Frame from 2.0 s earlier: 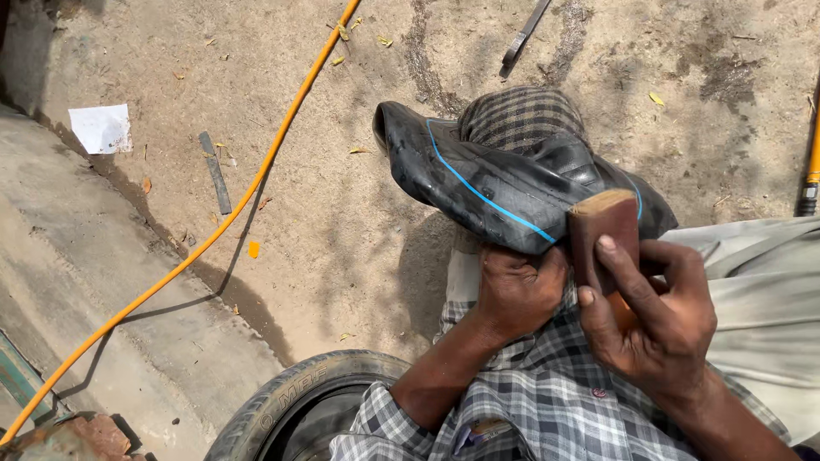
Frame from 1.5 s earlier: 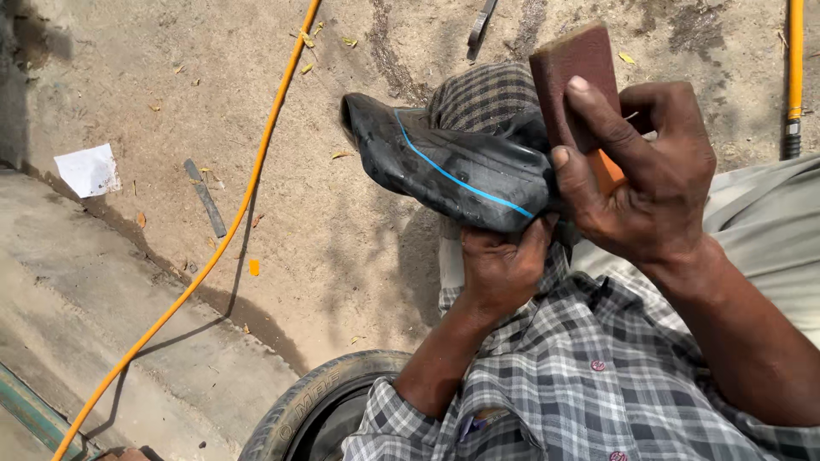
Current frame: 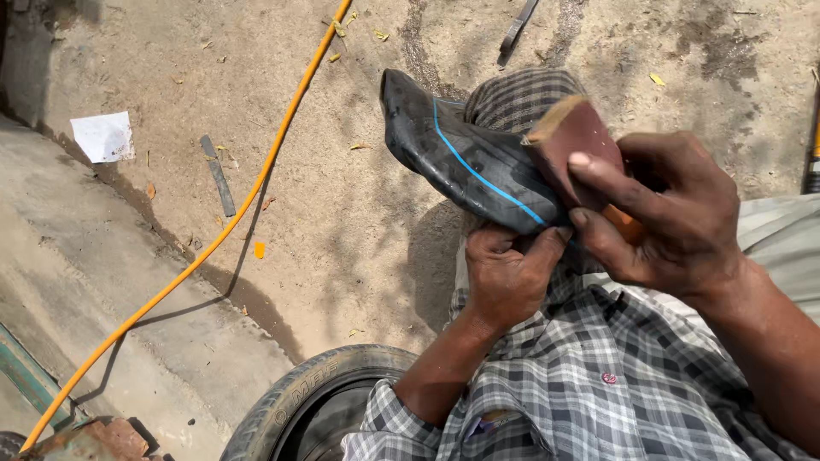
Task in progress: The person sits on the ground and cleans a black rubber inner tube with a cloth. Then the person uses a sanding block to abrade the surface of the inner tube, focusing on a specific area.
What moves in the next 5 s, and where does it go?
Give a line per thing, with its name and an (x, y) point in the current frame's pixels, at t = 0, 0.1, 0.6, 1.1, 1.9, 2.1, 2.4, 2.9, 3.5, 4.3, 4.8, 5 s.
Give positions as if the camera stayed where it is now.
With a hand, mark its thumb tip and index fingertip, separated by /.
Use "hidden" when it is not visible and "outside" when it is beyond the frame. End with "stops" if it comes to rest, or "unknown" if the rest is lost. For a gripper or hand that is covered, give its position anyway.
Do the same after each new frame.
black rubber inner tube with blue stripe: (500, 173) (498, 171) (538, 193) (537, 178) (514, 181) (515, 188) (491, 177) (517, 189) (514, 180) (523, 176) (524, 181) (529, 181)
maroon sanding block: (583, 164) (546, 97) (688, 156) (631, 235) (605, 200) (627, 102) (537, 99) (633, 147) (580, 93) (601, 139) (626, 107) (627, 205)
left hand: (561, 234)/(567, 234) (558, 234)/(564, 232) (570, 236)/(575, 235) (570, 239)/(577, 232) (556, 239)/(559, 230) (549, 233)/(555, 221) (542, 236)/(545, 216) (547, 230)/(551, 221) (561, 235)/(565, 219) (574, 230)/(577, 215) (571, 230)/(575, 221) (571, 229)/(574, 222)
right hand: (576, 215)/(578, 166) (577, 187)/(589, 133) (628, 209)/(648, 157) (605, 242)/(627, 189) (584, 224)/(591, 174) (604, 193)/(621, 139) (571, 182)/(574, 130) (586, 185)/(591, 131) (592, 177)/(605, 116) (587, 201)/(604, 142) (618, 195)/(644, 137) (591, 217)/(611, 163)

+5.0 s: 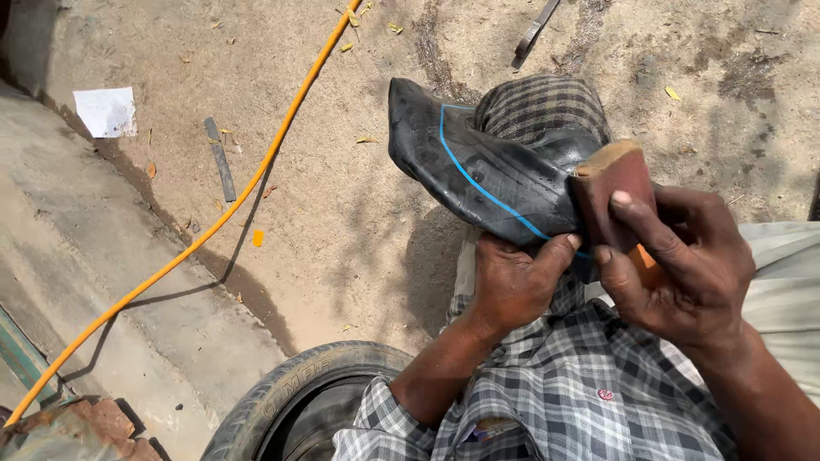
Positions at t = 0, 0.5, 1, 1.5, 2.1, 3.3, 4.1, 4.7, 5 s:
black rubber inner tube with blue stripe: (519, 186) (489, 191) (511, 202) (541, 200) (529, 206) (547, 187) (510, 189) (472, 181) (497, 183)
maroon sanding block: (618, 207) (551, 123) (631, 103) (626, 251) (680, 182) (642, 244) (612, 235) (519, 138) (594, 210)
left hand: (564, 233)/(568, 226) (559, 238)/(562, 227) (562, 240)/(558, 219) (583, 238)/(585, 221) (581, 232)/(587, 218) (589, 234)/(593, 219) (561, 241)/(564, 234) (551, 234)/(558, 240) (551, 235)/(557, 242)
right hand: (582, 221)/(598, 166) (579, 201)/(590, 151) (609, 162)/(639, 88) (603, 259)/(636, 192) (639, 214)/(682, 150) (633, 239)/(671, 181) (582, 254)/(587, 196) (571, 207)/(569, 163) (581, 223)/(583, 179)

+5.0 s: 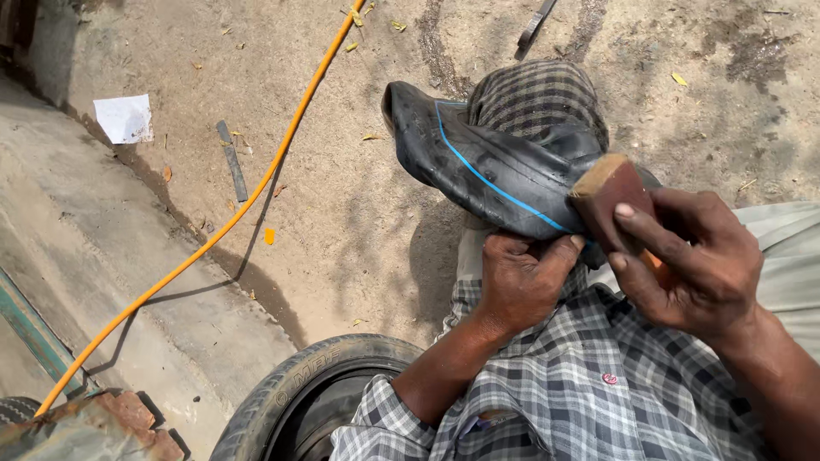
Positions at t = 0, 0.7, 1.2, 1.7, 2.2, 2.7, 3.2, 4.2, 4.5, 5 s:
black rubber inner tube with blue stripe: (523, 177) (533, 186) (539, 175) (525, 183) (547, 189) (555, 195) (570, 198) (542, 182) (541, 193) (520, 186)
maroon sanding block: (619, 215) (668, 167) (627, 230) (611, 185) (654, 88) (646, 236) (653, 270) (629, 158) (634, 225) (585, 146)
left hand: (570, 236)/(575, 244) (568, 236)/(572, 244) (573, 237)/(575, 253) (579, 243)/(579, 263) (589, 253)/(593, 257) (590, 267)/(593, 237) (596, 261)/(600, 249) (594, 254)/(601, 249) (588, 260)/(593, 246) (580, 258)/(586, 241)
right hand: (604, 227)/(613, 182) (615, 211)/(635, 157) (613, 230)/(630, 183) (602, 228)/(620, 178) (634, 162)/(677, 94) (644, 287)/(672, 249) (632, 267)/(663, 221) (633, 238)/(666, 194) (625, 256)/(644, 212) (606, 221)/(620, 179)

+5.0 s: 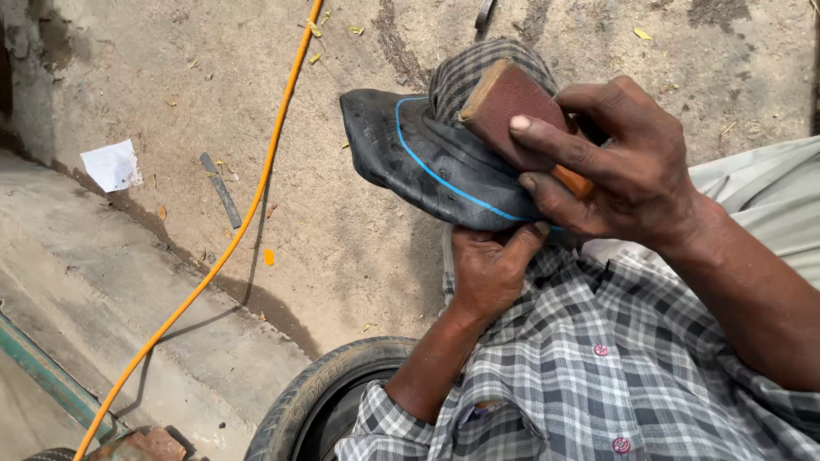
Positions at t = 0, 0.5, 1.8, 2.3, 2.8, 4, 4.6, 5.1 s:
black rubber inner tube with blue stripe: (474, 173) (484, 181) (500, 184) (504, 177) (514, 171) (503, 177) (492, 180) (513, 196)
maroon sanding block: (523, 124) (573, 84) (619, 131) (605, 169) (599, 198) (589, 222) (583, 93) (651, 181)
left hand: (542, 232)/(545, 215) (525, 228)/(527, 211) (518, 242)/(511, 198) (548, 245)/(543, 212) (558, 216)/(562, 203) (549, 229)/(554, 233) (555, 236)/(560, 245) (555, 244)/(560, 250)
right hand: (559, 193)/(559, 149) (548, 171)/(548, 110) (592, 146)/(614, 77) (626, 212)/(642, 161) (574, 226)/(586, 164) (578, 234)/(591, 187) (587, 188)/(607, 134) (602, 212)/(625, 162)

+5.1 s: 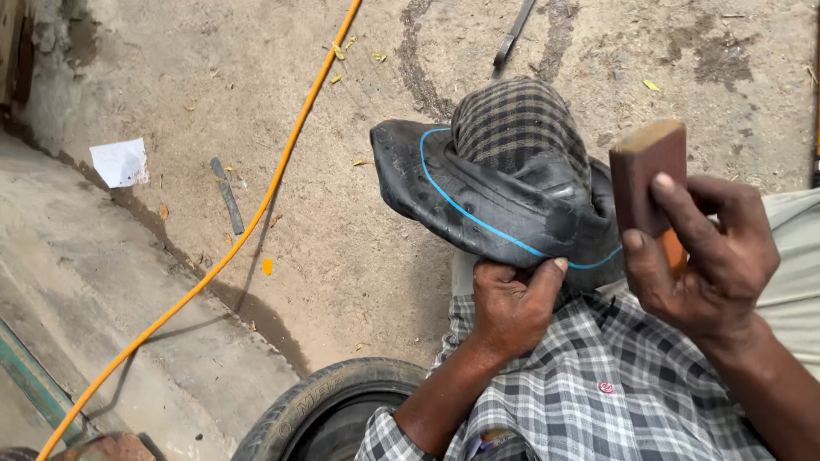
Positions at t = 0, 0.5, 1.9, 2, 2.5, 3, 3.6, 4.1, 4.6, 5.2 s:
black rubber inner tube with blue stripe: (512, 207) (510, 198) (508, 206) (503, 208) (501, 195) (478, 202) (472, 207) (472, 207) (468, 205) (491, 213)
maroon sanding block: (651, 192) (596, 244) (678, 132) (611, 195) (601, 201) (540, 160) (564, 167) (559, 217) (516, 170) (585, 226)
left hand: (556, 255)/(561, 261) (560, 255)/(559, 267) (529, 260)/(525, 229) (528, 263)/(523, 227) (544, 249)/(537, 218) (538, 249)/(537, 230) (517, 251)/(512, 229) (518, 257)/(516, 226) (532, 260)/(529, 234) (537, 260)/(536, 236)
right hand: (602, 223)/(624, 174) (577, 249)/(594, 201) (623, 152)/(653, 79) (612, 205)/(627, 146) (608, 236)/(620, 184) (540, 213)/(543, 155) (543, 217)/(538, 166) (554, 240)/(549, 195) (541, 233)/(535, 188) (560, 238)/(560, 188)

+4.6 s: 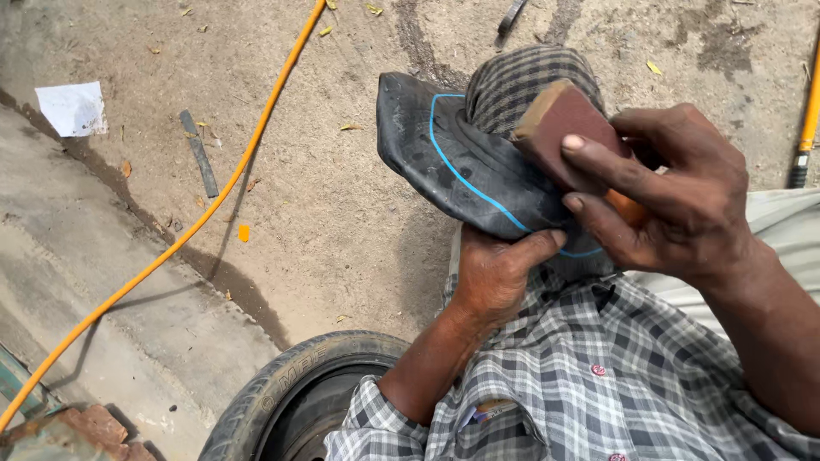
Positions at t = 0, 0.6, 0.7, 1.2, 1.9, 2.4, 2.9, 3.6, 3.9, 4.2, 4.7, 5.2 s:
black rubber inner tube with blue stripe: (502, 182) (529, 193) (507, 187) (498, 176) (482, 179) (483, 183) (507, 179) (527, 190) (512, 183) (533, 191) (529, 194) (514, 187)
maroon sanding block: (573, 147) (639, 214) (598, 167) (555, 95) (548, 126) (517, 115) (614, 196) (618, 89) (588, 156) (640, 206) (612, 177) (561, 132)
left hand: (565, 246)/(564, 219) (573, 246)/(574, 222) (572, 247)/(574, 230) (563, 234)/(566, 215) (554, 229)/(559, 215) (550, 228)/(552, 213) (557, 232)/(548, 193) (573, 239)/(564, 201) (571, 241)/(568, 205) (577, 249)/(576, 222) (582, 249)/(587, 240) (586, 244)/(591, 244)
right hand: (586, 218)/(596, 167) (604, 225)/(622, 170) (589, 216)/(600, 165) (583, 180)/(598, 128) (563, 191)/(561, 144) (545, 181)/(548, 126) (619, 227)/(637, 185) (607, 170)/(633, 100) (590, 210)/(603, 160) (601, 216)/(616, 156) (601, 220)/(603, 170) (590, 205)/(590, 159)

